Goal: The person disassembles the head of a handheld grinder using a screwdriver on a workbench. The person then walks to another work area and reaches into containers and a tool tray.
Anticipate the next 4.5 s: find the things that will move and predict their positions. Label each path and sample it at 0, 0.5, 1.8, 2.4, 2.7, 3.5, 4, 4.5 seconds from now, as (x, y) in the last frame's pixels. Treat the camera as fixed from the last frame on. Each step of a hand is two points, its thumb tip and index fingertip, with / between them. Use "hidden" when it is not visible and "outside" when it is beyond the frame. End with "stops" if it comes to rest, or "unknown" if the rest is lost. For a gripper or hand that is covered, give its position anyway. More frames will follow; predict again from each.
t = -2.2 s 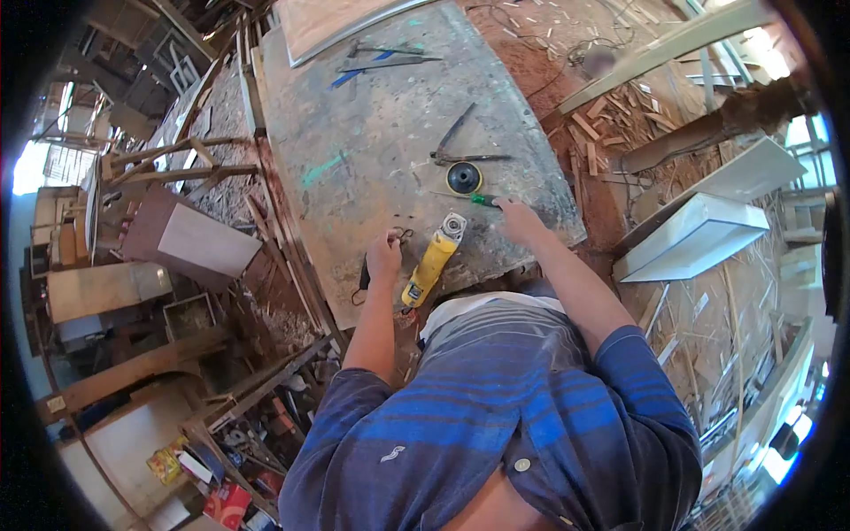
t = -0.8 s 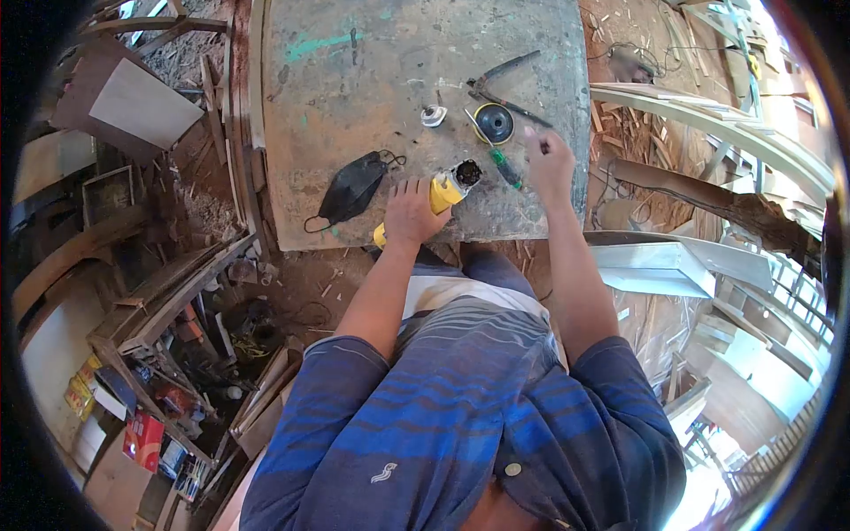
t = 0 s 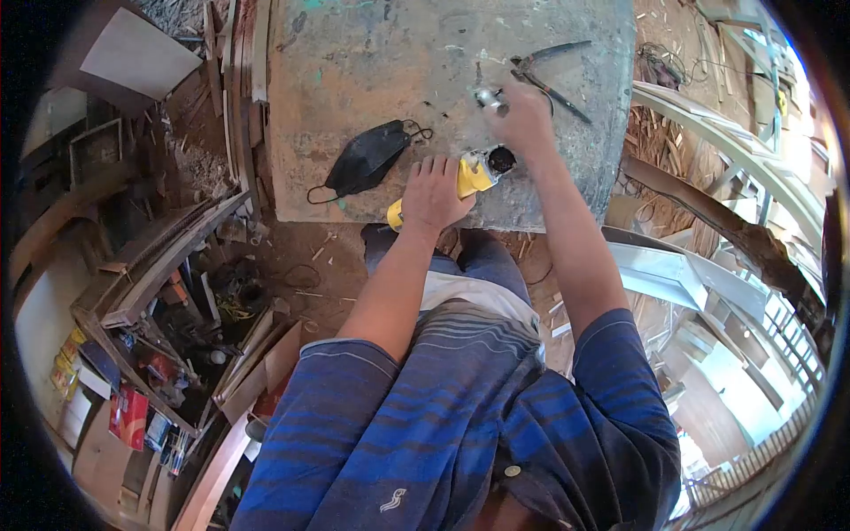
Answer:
yellow angle grinder: (454, 183) (455, 186) (456, 182) (452, 180) (454, 180) (457, 176) (482, 230) (465, 364)
green-handled screwdriver: (531, 135) (530, 140) (536, 164) (541, 185) (543, 187) (572, 220) (611, 269) (676, 350)
metal gear cover with spindle: (489, 98) (499, 68) stops
left hand: (468, 193)/(454, 161) (469, 196)/(455, 164) (469, 192)/(458, 158) (471, 189)/(458, 162) (473, 188)/(459, 163) (476, 194)/(459, 162) (488, 251)/(490, 219) (490, 368)/(447, 449)
right hand: (489, 106)/(495, 82) (549, 108)/(553, 105) (533, 185)/(547, 171) (544, 202)/(553, 186) (545, 206)/(552, 189) (570, 239)/(580, 222) (601, 289)/(618, 271) (657, 361)/(682, 349)

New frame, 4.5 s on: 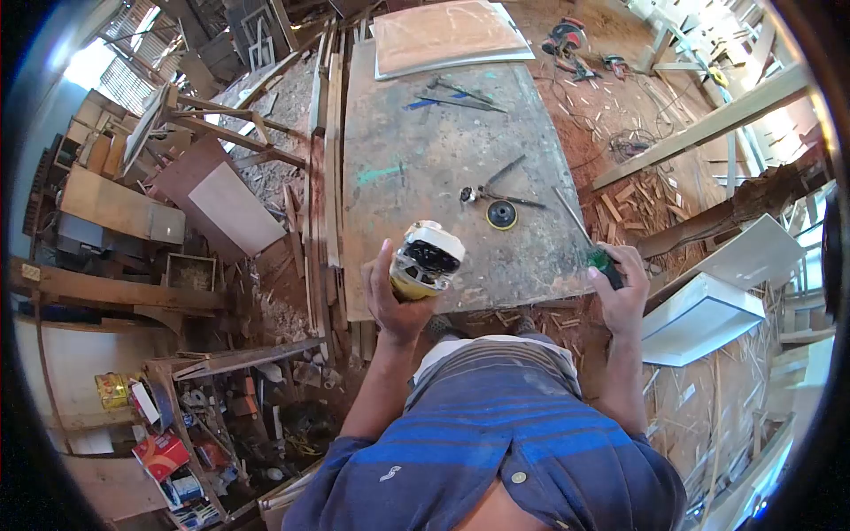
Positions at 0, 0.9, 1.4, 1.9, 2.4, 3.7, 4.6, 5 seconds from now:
yellow angle grinder: (420, 268) (448, 240) (472, 218) (468, 219) (454, 229) (451, 236) (461, 208) (467, 197)
green-handled screwdriver: (592, 248) (620, 254) (630, 233) (632, 233) (613, 267) (619, 249) (628, 209) (610, 221)
left hand: (435, 274)/(387, 245) (432, 267)/(442, 187) (454, 251)/(470, 159) (457, 241)/(448, 163) (462, 238)/(427, 179) (443, 262)/(455, 184) (448, 235)/(457, 164) (458, 225)/(467, 150)
right hand: (594, 272)/(603, 248) (627, 282)/(635, 248) (640, 258)/(644, 224) (643, 259)/(645, 225) (635, 287)/(632, 251) (644, 272)/(642, 236) (657, 233)/(636, 217) (633, 241)/(627, 218)

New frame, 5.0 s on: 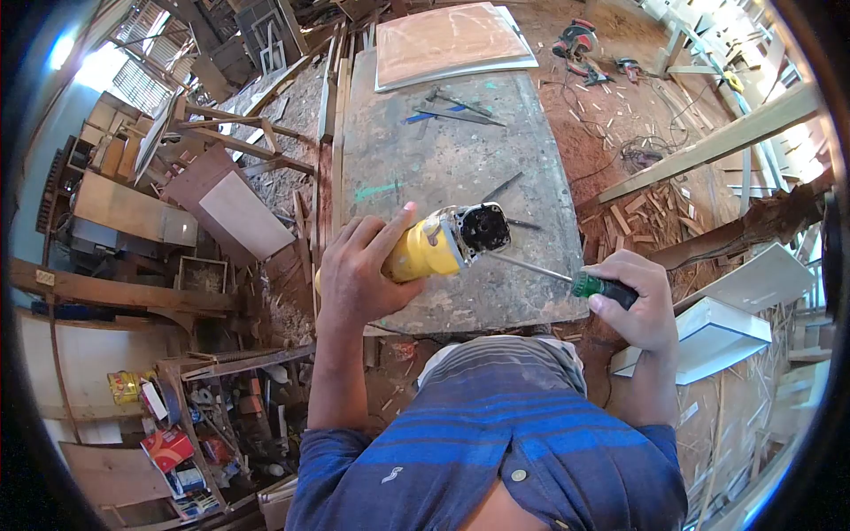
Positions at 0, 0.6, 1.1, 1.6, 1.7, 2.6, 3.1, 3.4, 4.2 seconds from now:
yellow angle grinder: (417, 251) (413, 252) (412, 257) (398, 269) (397, 271) (401, 291) (406, 292) (453, 295) (490, 302)
green-handled screwdriver: (571, 280) (576, 276) (578, 298) (555, 308) (551, 308) (550, 325) (555, 333) (546, 325) (543, 337)
left hand: (412, 276)/(414, 205) (408, 277)/(408, 209) (406, 279)/(389, 211) (404, 275)/(371, 223) (402, 278)/(374, 226) (398, 300)/(417, 252) (404, 301)/(412, 250) (450, 312)/(465, 269) (481, 315)/(507, 287)
right hand: (595, 303)/(594, 275) (600, 298)/(601, 267) (604, 320)/(602, 284) (586, 330)/(581, 289) (586, 329)/(579, 289) (572, 328)/(574, 320) (580, 337)/(582, 330) (560, 326)/(569, 345) (547, 342)/(550, 350)

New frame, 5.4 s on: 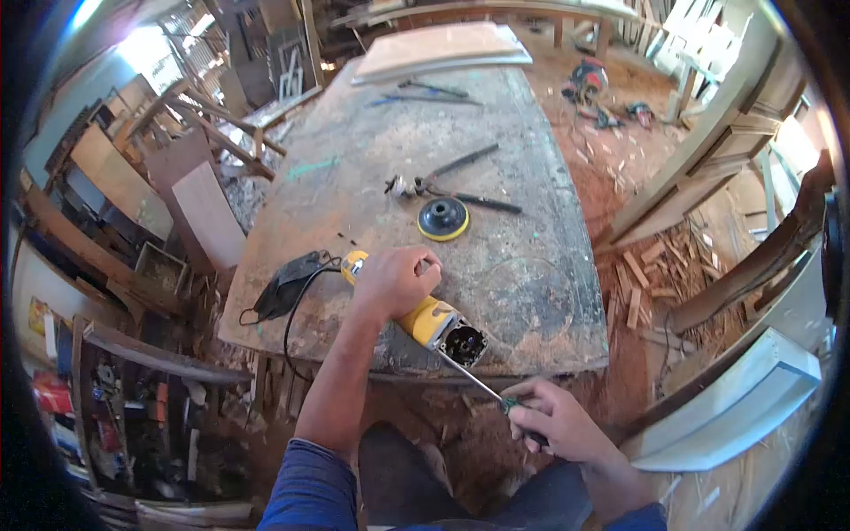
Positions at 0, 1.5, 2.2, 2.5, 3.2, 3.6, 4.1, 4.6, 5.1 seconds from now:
yellow angle grinder: (416, 309) (411, 286) (415, 286) (414, 278) (416, 292) (420, 292) (421, 290) (403, 322) (403, 322)
green-handled screwdriver: (502, 400) (500, 398) (483, 465) (498, 457) (529, 441) (546, 429) (513, 406) (524, 406) (525, 414)
left hand: (435, 270)/(431, 265) (430, 261)/(425, 261) (427, 253)/(422, 253) (420, 256)/(425, 252) (430, 262)/(425, 261) (430, 263)/(425, 263) (429, 263)/(425, 264) (443, 405)/(435, 373) (362, 353)/(347, 341)
right hand: (509, 416)/(505, 406) (512, 416)/(513, 395) (500, 418)/(513, 425) (503, 408)/(508, 401) (471, 411)/(474, 404) (557, 463)/(585, 445) (540, 437)/(565, 419) (564, 432)/(574, 417) (561, 438)/(572, 426)

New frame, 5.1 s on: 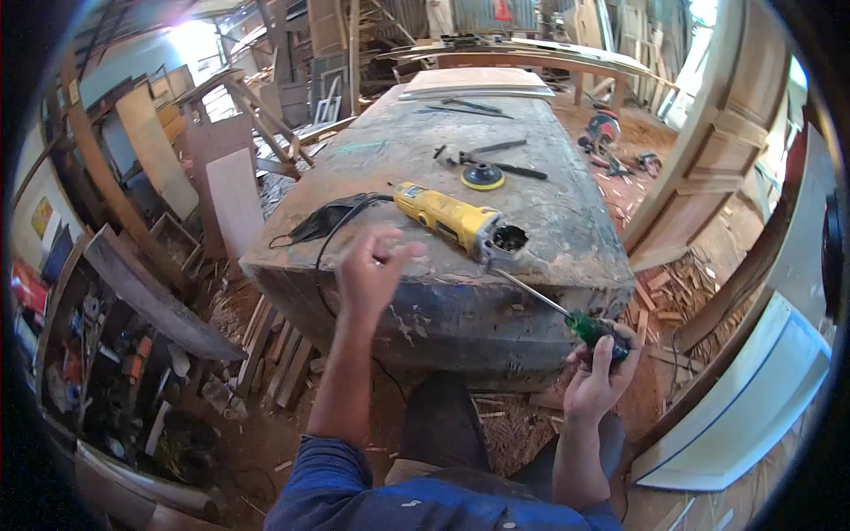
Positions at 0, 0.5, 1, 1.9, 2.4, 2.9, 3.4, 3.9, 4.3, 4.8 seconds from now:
green-handled screwdriver: (568, 316) (555, 309) (534, 321) (569, 309) (573, 296) (557, 278) stops
left hand: (410, 247)/(398, 231) (476, 278)/(473, 254) (460, 268)/(459, 235) (509, 349)/(459, 213) (508, 293)/(486, 217) (456, 192)/(456, 189) (455, 195)/(458, 192) (457, 195)/(458, 194) (454, 195)/(457, 194) (465, 197)/(466, 201)
right hand: (609, 339)/(617, 327) (603, 323)/(599, 314) (576, 326)/(566, 322) (608, 330)/(612, 321) (612, 323)/(629, 309) (592, 302)/(610, 288) (596, 289)/(610, 284) (593, 296)/(608, 291) (592, 296)/(608, 289) (589, 297)/(598, 287)

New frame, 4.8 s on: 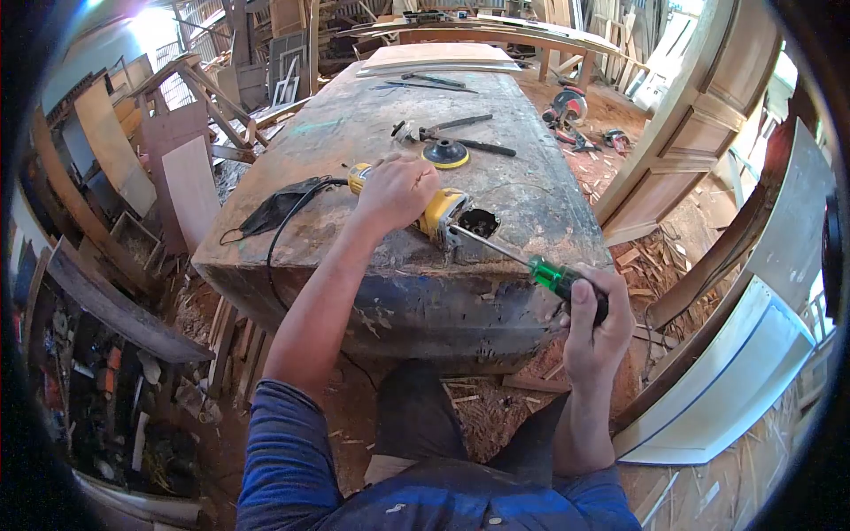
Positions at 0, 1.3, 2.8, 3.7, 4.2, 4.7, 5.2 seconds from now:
left hand: (427, 177)/(428, 182) (427, 180)/(434, 181) (436, 181)/(439, 185) (434, 184)/(443, 189) stops
right hand: (570, 290)/(579, 278) (567, 294)/(579, 281) (563, 293)/(584, 257) (566, 296)/(592, 271) (558, 316)/(579, 283) (558, 321)/(575, 295) (572, 296)/(592, 265)

